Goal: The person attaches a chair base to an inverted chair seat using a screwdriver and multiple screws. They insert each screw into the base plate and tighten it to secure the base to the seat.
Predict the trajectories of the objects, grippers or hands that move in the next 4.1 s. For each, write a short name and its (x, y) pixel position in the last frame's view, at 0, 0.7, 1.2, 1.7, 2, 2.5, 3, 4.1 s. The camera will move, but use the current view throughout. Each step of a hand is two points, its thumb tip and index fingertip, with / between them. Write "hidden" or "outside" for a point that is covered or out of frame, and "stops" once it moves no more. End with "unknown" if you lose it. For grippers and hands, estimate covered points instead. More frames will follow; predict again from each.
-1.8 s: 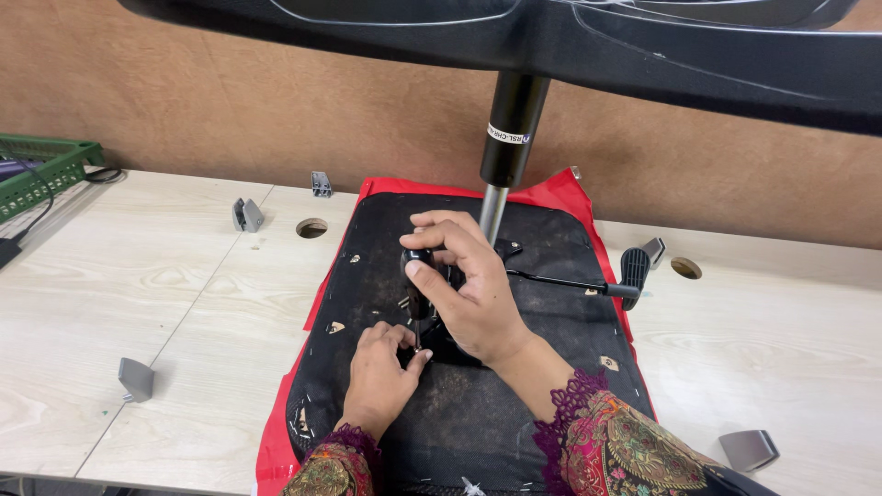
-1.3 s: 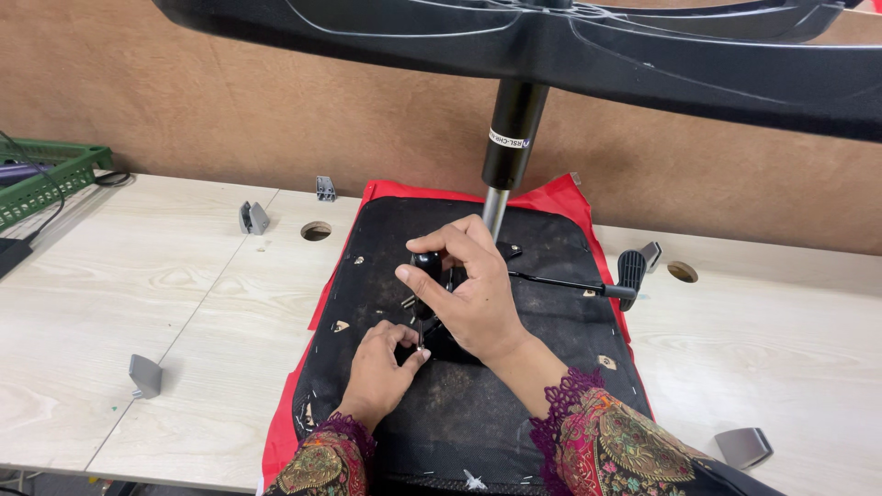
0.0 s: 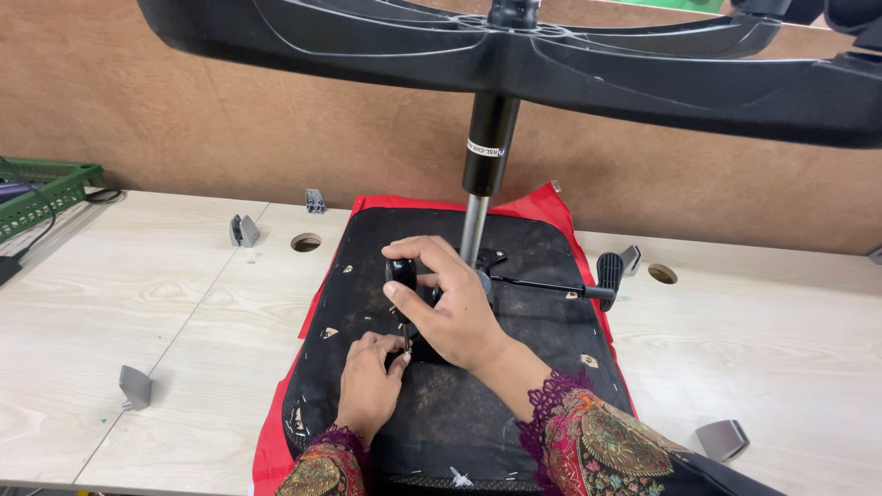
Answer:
right hand: (391, 284)/(386, 254) (381, 291)/(377, 260) (366, 295)/(373, 271) (380, 276)/(380, 251) (387, 276)/(381, 251) (384, 278)/(397, 255) (385, 276)/(389, 255) (399, 273)/(392, 252)

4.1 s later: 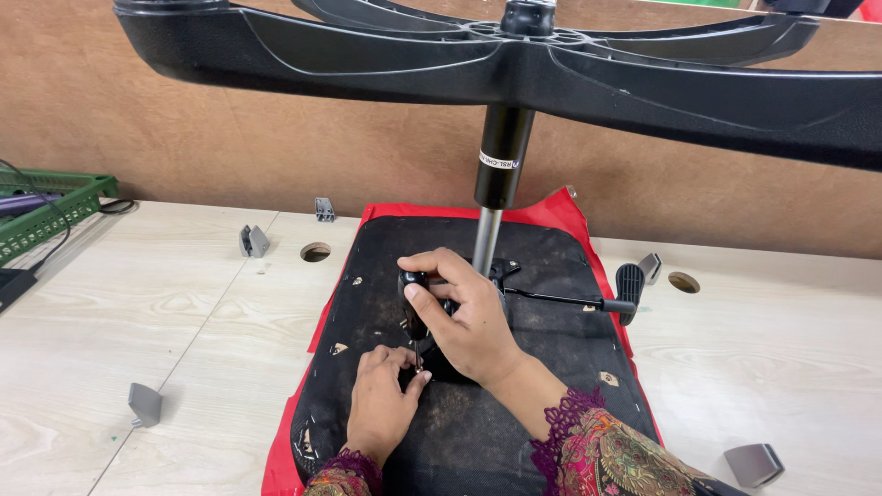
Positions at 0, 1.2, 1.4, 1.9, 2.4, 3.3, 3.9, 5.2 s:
right hand: (409, 290)/(402, 267) (405, 287)/(396, 270) (389, 300)/(392, 281) (394, 290)/(389, 270) (402, 288)/(392, 270) (402, 293)/(404, 270) (402, 285)/(396, 271) (404, 286)/(397, 267)

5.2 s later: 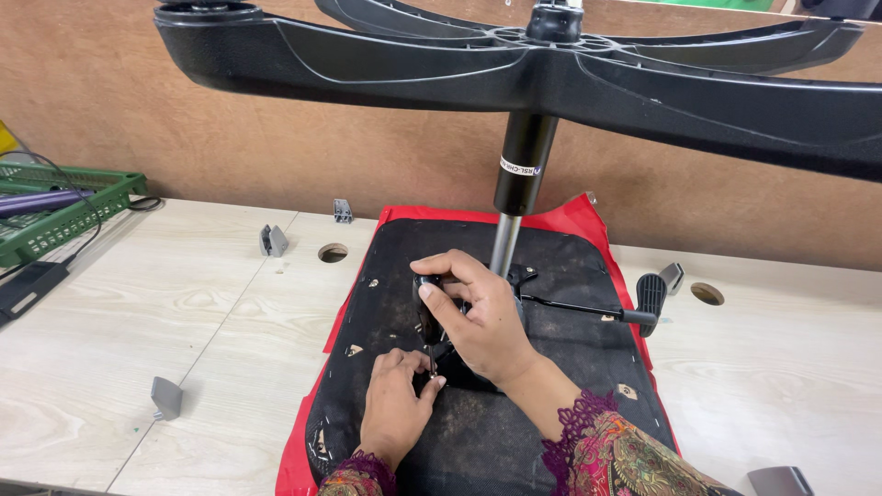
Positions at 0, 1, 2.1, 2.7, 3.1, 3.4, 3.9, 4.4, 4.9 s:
right hand: (422, 289)/(416, 271) (407, 299)/(422, 278) (412, 293)/(416, 283) (424, 279)/(425, 269) (423, 286)/(422, 268) (415, 296)/(425, 279) (424, 288)/(414, 266) (420, 301)/(415, 278) (413, 300)/(424, 280)

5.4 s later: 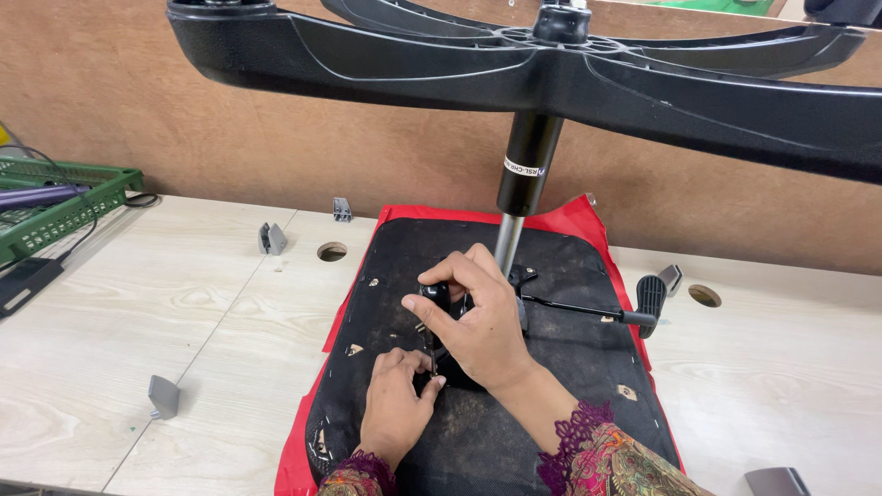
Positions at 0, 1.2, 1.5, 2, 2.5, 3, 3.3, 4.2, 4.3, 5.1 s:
right hand: (411, 301)/(428, 284) (424, 292)/(427, 278) (429, 292)/(434, 277) (417, 305)/(431, 284) (430, 287)/(435, 281) (431, 289)/(420, 271) (418, 301)/(434, 286) (431, 299)/(425, 277) (432, 293)/(420, 274) (426, 303)/(427, 282)

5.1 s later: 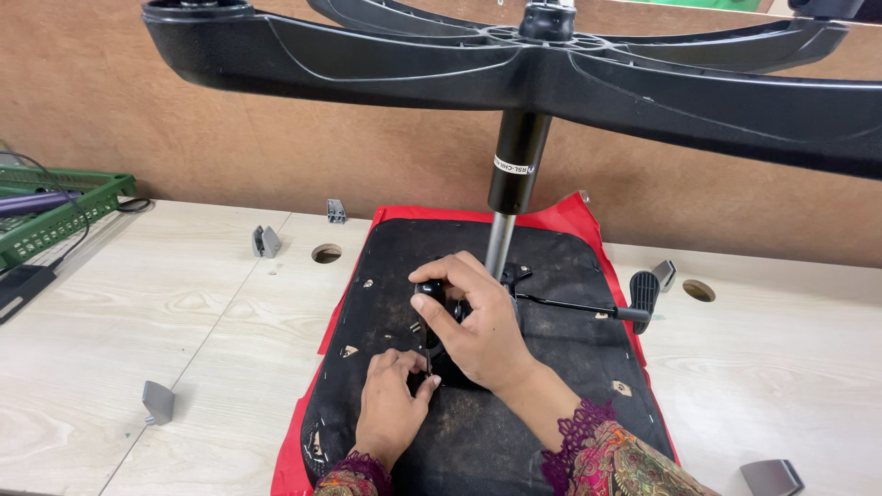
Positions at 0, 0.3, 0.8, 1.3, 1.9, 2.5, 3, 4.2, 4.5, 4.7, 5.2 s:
right hand: (418, 302)/(418, 281) (408, 304)/(419, 285) (410, 306)/(418, 285) (412, 301)/(406, 284) (416, 291)/(412, 275) (416, 291)/(408, 278) (397, 306)/(412, 289) (423, 294)/(423, 275) (419, 295)/(427, 277) (422, 300)/(417, 280) (412, 306)/(415, 286)

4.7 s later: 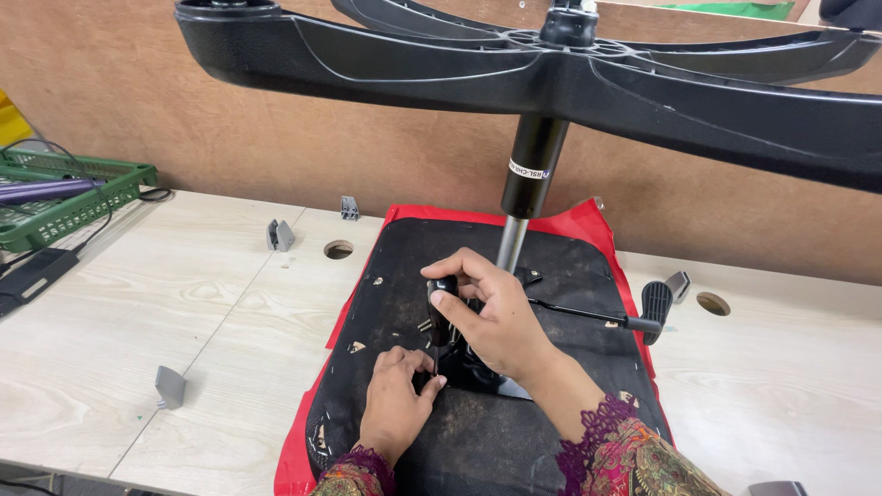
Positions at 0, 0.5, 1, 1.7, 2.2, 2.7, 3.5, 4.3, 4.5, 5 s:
black-handled screwdriver: (440, 317) (443, 324) (442, 318) (435, 317) (434, 329) (601, 299) (622, 359) (564, 363) stops
right hand: (433, 299)/(429, 280) (423, 306)/(427, 285) (441, 309)/(418, 266) (428, 321)/(409, 271) (418, 341)/(415, 290) (633, 279)/(671, 254) (651, 374)/(681, 385) (545, 389)/(560, 379) (470, 412)/(473, 398) (440, 434)/(435, 385)

